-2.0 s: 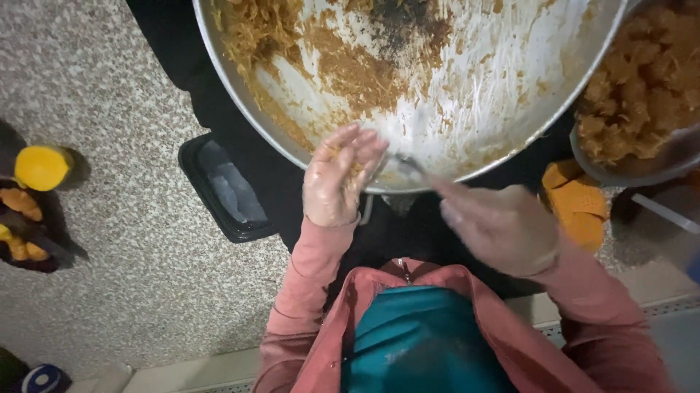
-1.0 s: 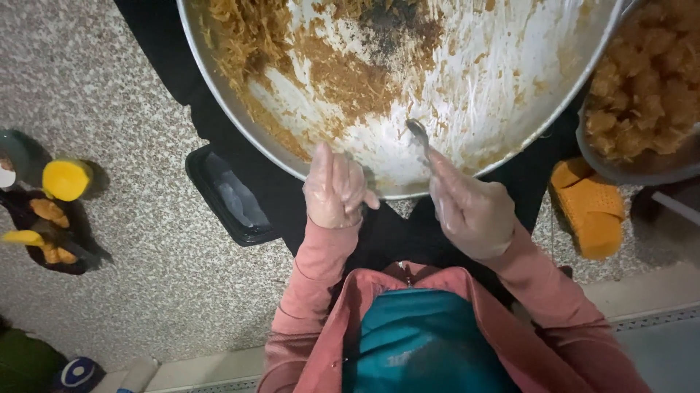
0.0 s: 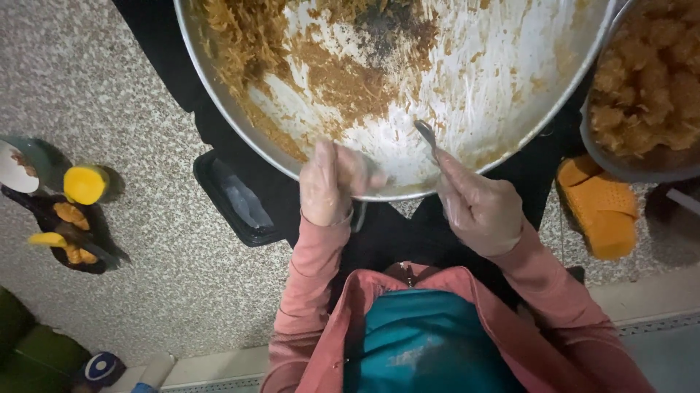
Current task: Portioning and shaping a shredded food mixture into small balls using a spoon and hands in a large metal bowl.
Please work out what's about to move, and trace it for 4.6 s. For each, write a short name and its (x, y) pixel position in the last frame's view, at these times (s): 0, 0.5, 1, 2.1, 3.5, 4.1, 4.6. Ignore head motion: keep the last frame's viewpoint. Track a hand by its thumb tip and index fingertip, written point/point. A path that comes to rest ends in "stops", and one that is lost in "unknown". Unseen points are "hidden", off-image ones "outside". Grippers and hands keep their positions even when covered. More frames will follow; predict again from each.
metal spoon: (433, 145) (453, 134) hidden (341, 107) (327, 115) (276, 86) (344, 165)
shredded food ball: hidden hidden hidden (330, 111) (265, 169) (277, 164) (304, 170)
left hand: (317, 143)/(356, 188) (441, 148)/(430, 95) (349, 168)/(341, 137) (306, 192)/(279, 163) (281, 167)/(279, 148) (262, 164)/(269, 147) (253, 189)/(291, 139)
right hand: (449, 185)/(439, 159) (464, 174)/(457, 156) (405, 126)/(368, 84) (377, 141)/(344, 118) (372, 151)/(337, 120) (301, 118)/(297, 86) (368, 191)/(351, 169)

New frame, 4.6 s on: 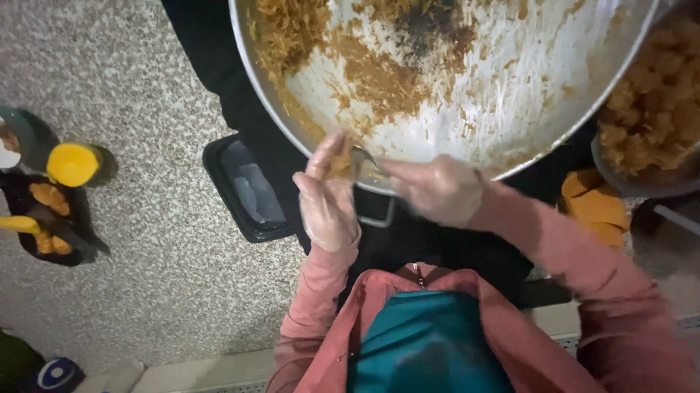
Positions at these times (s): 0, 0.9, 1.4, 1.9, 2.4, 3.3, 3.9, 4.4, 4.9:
metal spoon: (374, 164) (369, 133) (371, 147) (405, 170) (410, 189) (418, 194) outside (480, 110) (324, 82)
shredded food ball: (341, 164) (354, 131) (349, 143) (363, 163) (396, 171) hidden hidden hidden hidden
left hand: (299, 177)/(339, 130) (298, 185)/(302, 138) (313, 181)/(298, 140) (369, 170)/(367, 136) (402, 174)/(407, 139) (413, 183)/(421, 166) (652, 129)/(662, 97) (359, 180)/(337, 154) (363, 193)/(351, 147)
right hand: (398, 190)/(380, 168) (379, 164)/(352, 158) (394, 155)/(367, 154) (436, 206)/(414, 178) (433, 206)/(412, 184) (437, 212)/(416, 189) outside (400, 95)/(358, 50) (353, 97)/(333, 65)

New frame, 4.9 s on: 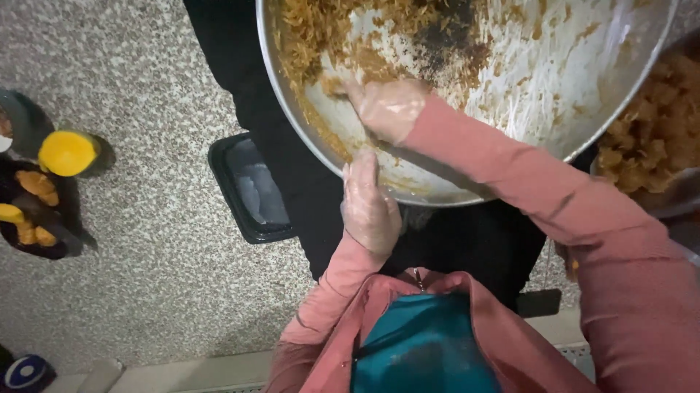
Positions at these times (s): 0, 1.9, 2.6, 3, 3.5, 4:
metal spoon: (343, 91) hidden (398, 179) (435, 199) (420, 175) (431, 195)
shredded food ball: (331, 85) (359, 180) (385, 182) (397, 180) (412, 178) (424, 181)
left hand: (375, 202)/(368, 157) (373, 176)/(374, 171) (336, 182)/(386, 142) (433, 193)/(445, 171) (387, 152)/(424, 122) (449, 204)/(451, 158)
right hand: (372, 107)/(353, 75) (388, 89)/(363, 55) (413, 209)/(394, 174) (453, 218)/(432, 192) (435, 206)/(418, 174) (451, 220)/(432, 197)

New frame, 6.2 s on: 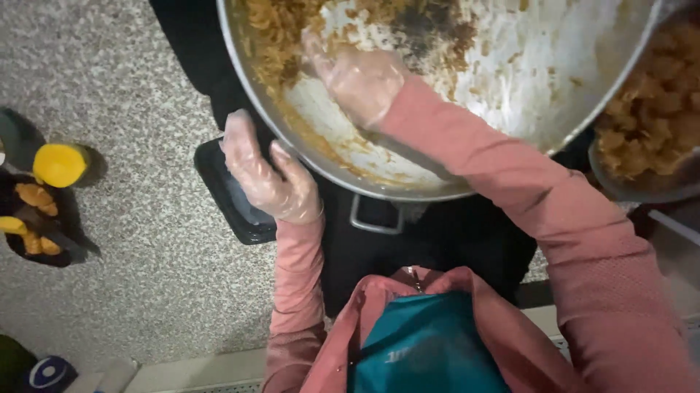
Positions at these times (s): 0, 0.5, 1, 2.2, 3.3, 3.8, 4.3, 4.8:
metal spoon: (307, 60) (299, 66) (317, 95) (414, 147) (449, 149) (465, 147) stops
shredded food ball: hidden hidden (301, 85) (393, 154) (371, 171) (374, 166) (366, 146) hidden
left hand: (270, 146)/(239, 124) (241, 64)/(224, 40) (244, 70)/(242, 53) (391, 156)/(395, 128) (363, 138)/(382, 166) (364, 139)/(376, 121) (386, 146)/(379, 120) (366, 138)/(393, 120)
right hand: (361, 92)/(309, 39) (352, 107)/(299, 53) (341, 137)/(328, 121) (430, 185)/(420, 153) (453, 181)/(450, 154) (464, 179)/(464, 152) (466, 177)/(466, 152) (467, 179)/(469, 154)

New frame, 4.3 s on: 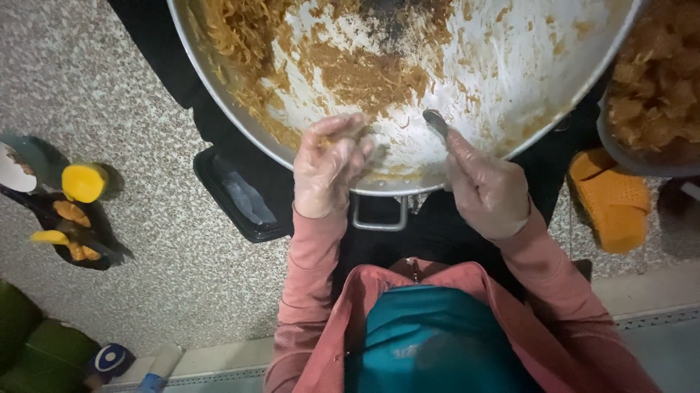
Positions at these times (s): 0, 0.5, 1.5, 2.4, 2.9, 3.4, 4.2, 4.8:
metal spoon: (444, 131) (445, 131) (447, 131) (429, 99) (279, 74) (290, 114) (258, 84) (344, 155)
shredded food ball: hidden hidden hidden hidden hidden hidden (246, 83) (321, 153)
left hand: (350, 142)/(342, 115) (328, 137)/(357, 113) (322, 156)/(352, 140) (310, 132)/(296, 79) (243, 152)/(216, 130) (231, 174)/(210, 127) (230, 172)/(207, 130) (225, 172)/(209, 129)
right hand: (446, 164)/(443, 137) (449, 166)/(447, 139) (450, 163)/(447, 140) (454, 132)/(437, 100) (345, 100)/(311, 81) (332, 148)/(341, 97) (258, 67)/(295, 129) (364, 167)/(346, 139)

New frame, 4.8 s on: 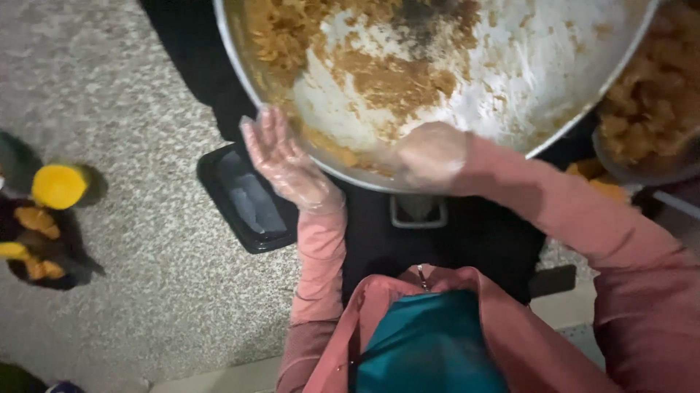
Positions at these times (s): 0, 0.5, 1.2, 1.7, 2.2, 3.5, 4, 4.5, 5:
metal spoon: (372, 159) (428, 140) (446, 168) (414, 185) (430, 176) (460, 130) (460, 130) (438, 132) (460, 137)
shredded food ball: (348, 157) (410, 141) (349, 164) (398, 175) hidden (406, 124) (385, 135) (364, 146) (409, 168)
left hand: (265, 169)/(243, 127) (288, 163)/(257, 121) (370, 152)/(370, 133) (371, 140)/(408, 136) (402, 141)/(411, 128) (425, 112)/(423, 99) (379, 107)/(410, 127) (321, 117)/(379, 123) (358, 140)/(427, 150)
right hand: (392, 172)/(373, 145) (442, 153)/(439, 156) (463, 199)/(438, 173) (423, 201)/(399, 185) (444, 198)/(426, 179) (560, 264)/(562, 261) (484, 162)/(482, 148) (449, 140)/(457, 141) (447, 168)/(456, 157)

